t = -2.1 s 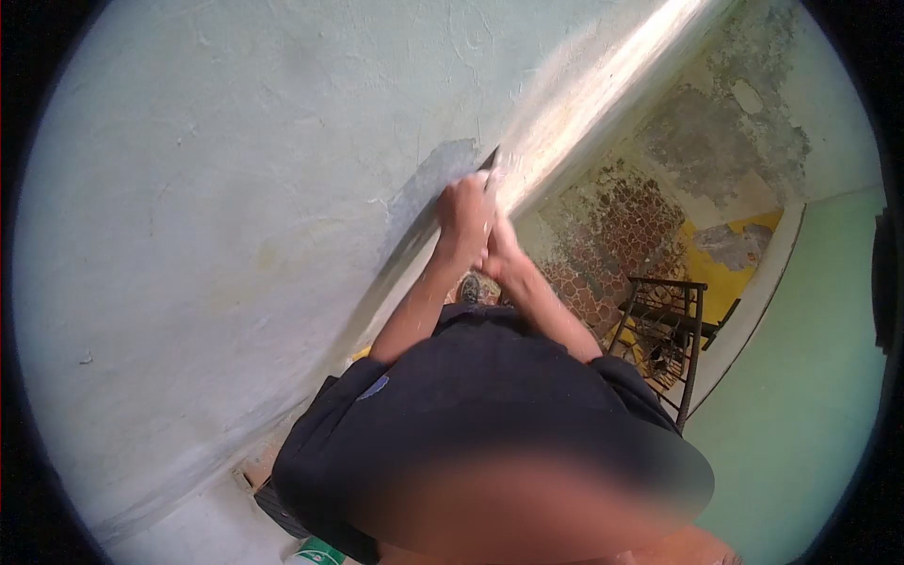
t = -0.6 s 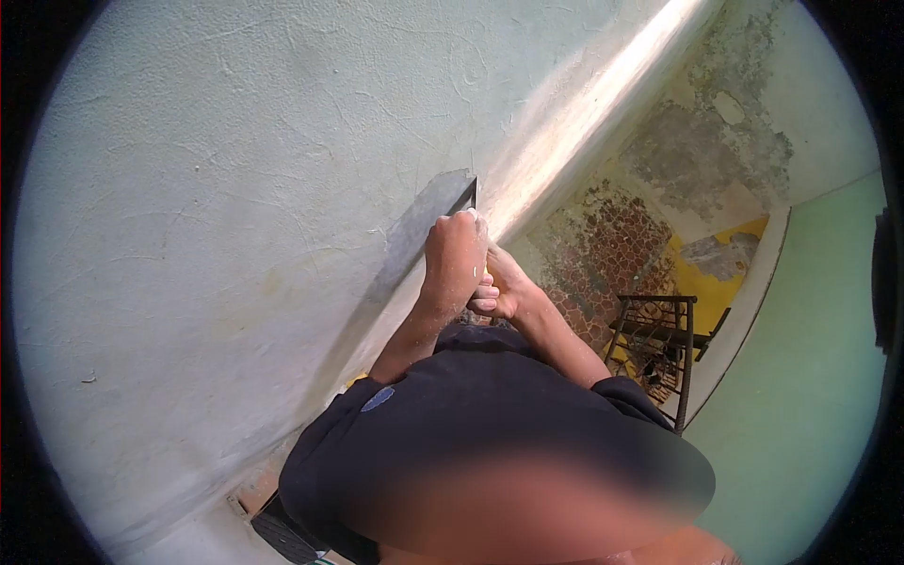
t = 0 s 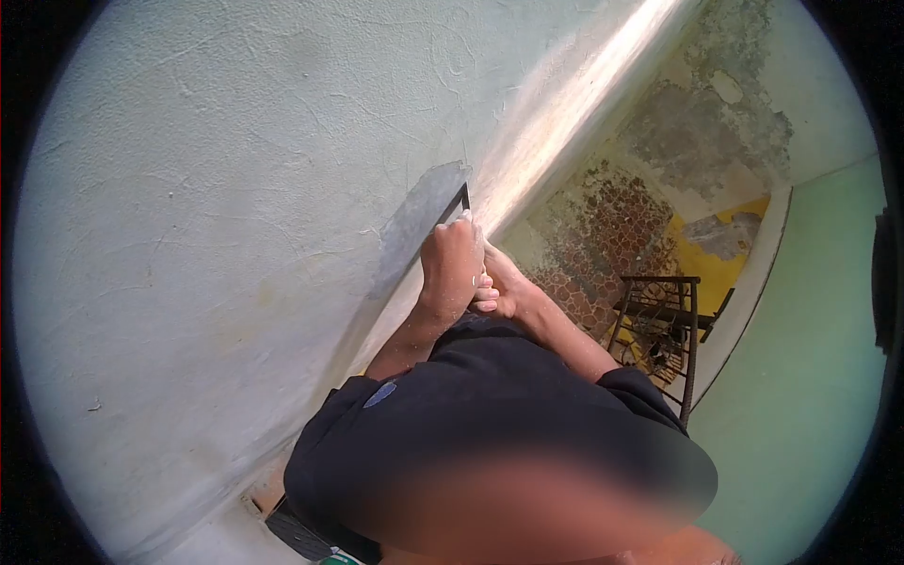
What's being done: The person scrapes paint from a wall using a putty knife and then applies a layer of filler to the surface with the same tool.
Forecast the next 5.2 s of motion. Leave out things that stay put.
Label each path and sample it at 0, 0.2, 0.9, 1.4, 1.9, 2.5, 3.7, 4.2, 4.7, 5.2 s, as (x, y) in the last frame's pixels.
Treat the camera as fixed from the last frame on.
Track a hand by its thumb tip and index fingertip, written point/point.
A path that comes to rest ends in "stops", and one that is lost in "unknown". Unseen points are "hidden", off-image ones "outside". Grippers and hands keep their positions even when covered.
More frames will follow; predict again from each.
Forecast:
metal putty knife with yellow wooden handle: (472, 216) (473, 209) (470, 226) (500, 195) (473, 217) (469, 220) (470, 221) (504, 190) (471, 218) (479, 243)
left hand: (483, 221)/(475, 239) (478, 213)/(469, 228) (480, 230)/(470, 246) (500, 205)/(493, 208) (474, 221)/(467, 232) (476, 226)/(467, 241) (476, 222)/(468, 236) (506, 201)/(495, 210) (481, 228)/(470, 234) (502, 255)/(487, 265)
right hand: (474, 230)/(482, 267) (476, 227)/(486, 262) (478, 234)/(480, 270) (498, 199)/(476, 219) (476, 226)/(469, 268) (479, 233)/(483, 276) (471, 232)/(468, 272) (501, 202)/(492, 222) (467, 232)/(478, 260) (482, 246)/(490, 273)

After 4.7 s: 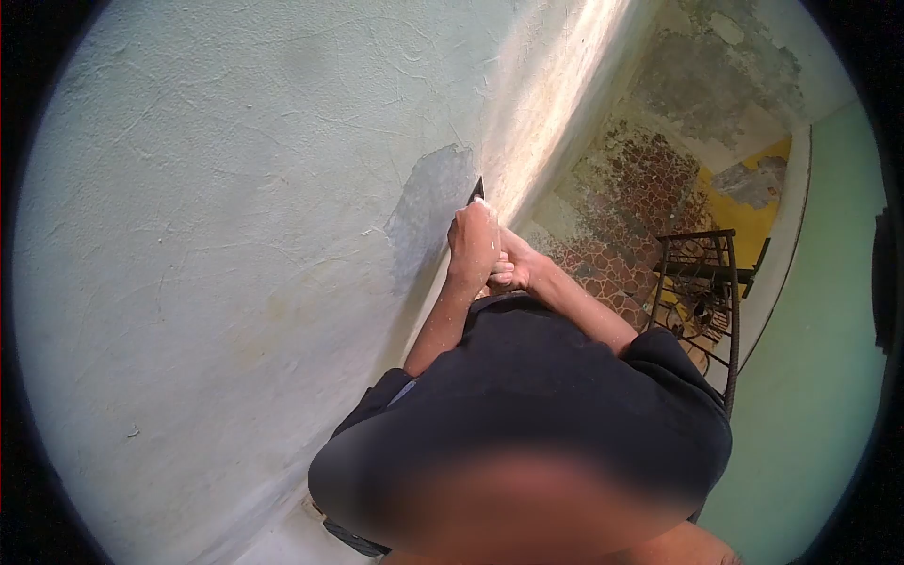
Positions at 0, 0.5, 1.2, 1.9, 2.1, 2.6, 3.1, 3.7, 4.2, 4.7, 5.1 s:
metal putty knife with yellow wooden handle: (482, 199) (496, 224) (481, 224) (483, 222) (484, 214) (481, 220) (496, 186) (478, 220) (491, 204) (507, 220) (479, 226)
left hand: (492, 208)/(484, 216) (518, 232)/(505, 244) (488, 228)/(484, 240) (486, 232)/(478, 224) (485, 224)/(477, 219) (481, 222)/(477, 237) (497, 190)/(491, 201) (483, 218)/(477, 236) (492, 206)/(487, 211) (517, 225)/(500, 226) (482, 227)/(479, 235)
right hand: (480, 214)/(495, 241) (501, 225)/(511, 253) (485, 226)/(494, 264) (480, 224)/(466, 250) (482, 218)/(465, 243) (493, 224)/(490, 260) (493, 195)/(475, 211) (490, 225)/(471, 251) (476, 224)/(480, 228) (516, 222)/(502, 249) (490, 232)/(496, 270)

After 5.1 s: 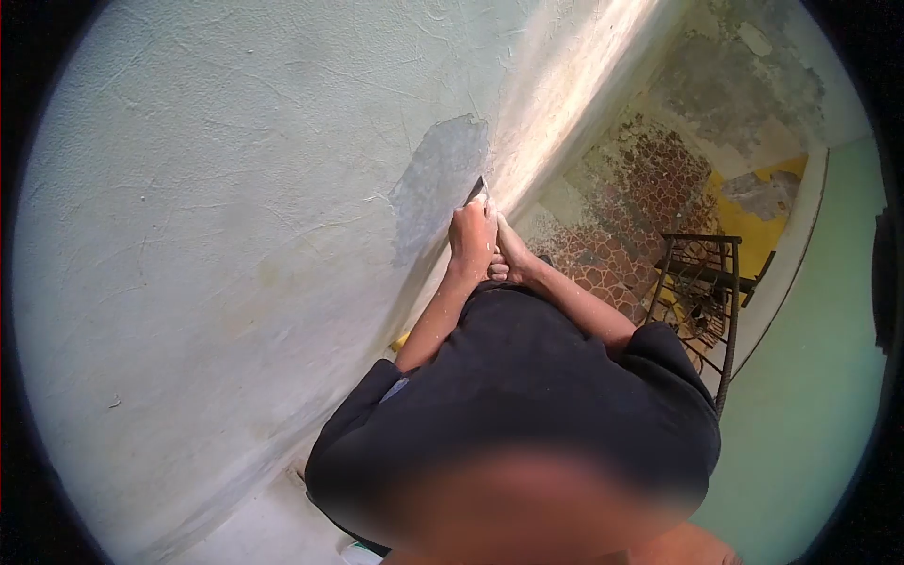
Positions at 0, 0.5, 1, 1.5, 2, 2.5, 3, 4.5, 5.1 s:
metal putty knife with yellow wooden handle: (486, 198) (504, 190) (498, 196) (541, 140) (496, 192) (514, 166) (486, 193) (468, 181) (474, 176)
left hand: (490, 199)/(486, 207) (506, 191)/(502, 196) (520, 204)/(501, 191) (492, 204)/(489, 198) (458, 213)/(461, 216) (453, 232)/(454, 228) (451, 255)/(452, 236) stops
right hand: (497, 205)/(500, 245) (507, 189)/(493, 212) (502, 196)/(501, 233) (550, 136)/(546, 175) (501, 181)/(501, 231) (507, 166)/(504, 206) (486, 181)/(465, 207) (453, 229)/(463, 148) (465, 223)/(471, 146)

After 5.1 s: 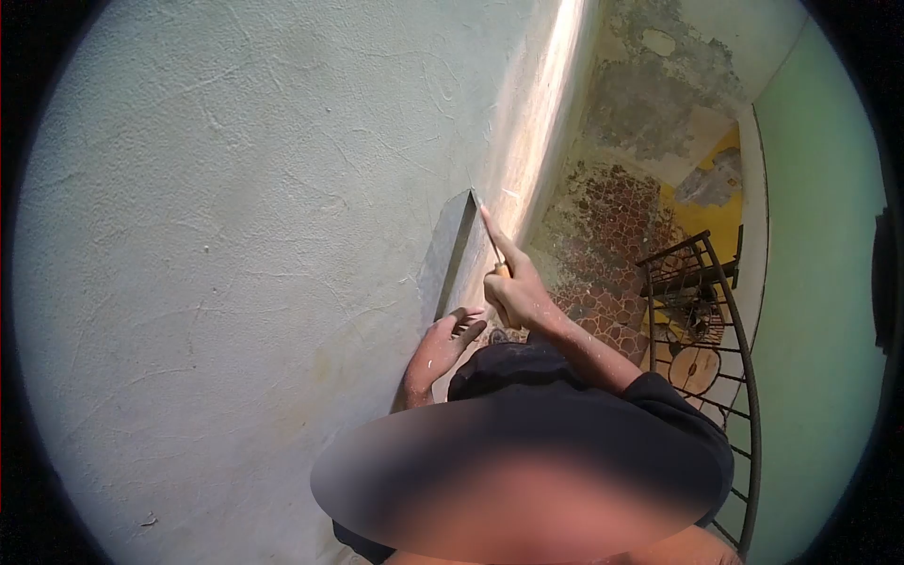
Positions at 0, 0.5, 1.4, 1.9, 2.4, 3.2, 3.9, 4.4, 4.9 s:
metal putty knife with yellow wooden handle: (494, 247) (496, 244) (476, 255) (494, 241) (491, 244) (499, 250) (505, 250) (519, 206) (512, 243)
left hand: (484, 325)/(479, 315) (481, 325)/(480, 313) (481, 321)/(479, 308) (481, 325)/(480, 313) (483, 321)/(482, 311) (487, 323)/(486, 313) (490, 325)/(489, 314) (495, 323)/(492, 314) (503, 313)/(495, 305)
right hand: (498, 289)/(484, 221) (501, 286)/(481, 216) (499, 286)/(469, 218) (502, 274)/(480, 202) (509, 284)/(481, 211) (516, 287)/(485, 219) (522, 280)/(496, 216) (528, 254)/(510, 186) (524, 277)/(499, 209)

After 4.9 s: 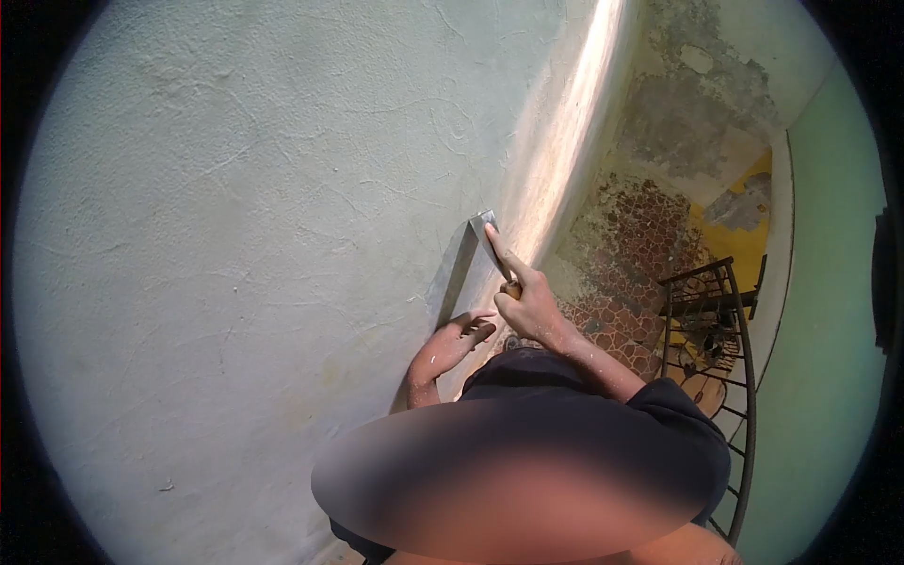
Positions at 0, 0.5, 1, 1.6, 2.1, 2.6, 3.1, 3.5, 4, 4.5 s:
metal putty knife with yellow wooden handle: (501, 261) (502, 261) (573, 202) (511, 275) (510, 259) (540, 302) (525, 242) (507, 213) (503, 195) (498, 218)
left hand: (492, 326)/(489, 316) (490, 329)/(488, 318) (477, 339)/(476, 325) (484, 342)/(481, 324) (480, 345)/(478, 323) (477, 344)/(476, 319) stops
right hand: (511, 295)/(491, 227) (508, 294)/(492, 227) (558, 239)/(569, 173) (506, 305)/(502, 294) (498, 291)/(528, 301) (524, 319)/(535, 328) (510, 273)/(532, 280) (482, 246)/(512, 255) (475, 232)/(506, 245) (480, 250)/(502, 266)

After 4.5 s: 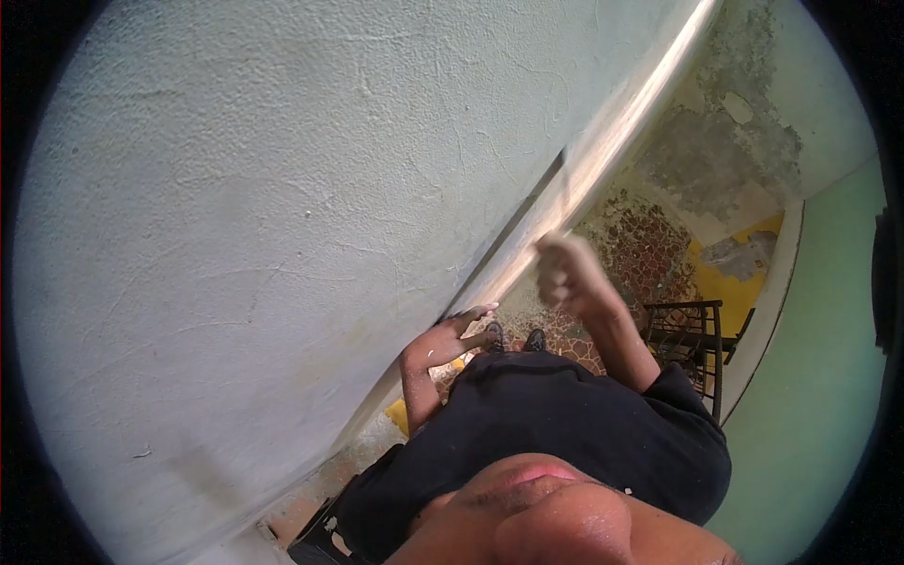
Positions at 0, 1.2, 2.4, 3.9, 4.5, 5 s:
metal putty knife with yellow wooden handle: (565, 219) (621, 205) (572, 244) (548, 260) (664, 233) (555, 255)
right hand: (538, 246)/(558, 267) (593, 220)/(623, 243) (559, 251)/(575, 272) (548, 290)/(546, 224) (616, 257)/(647, 199) (556, 284)/(553, 225)

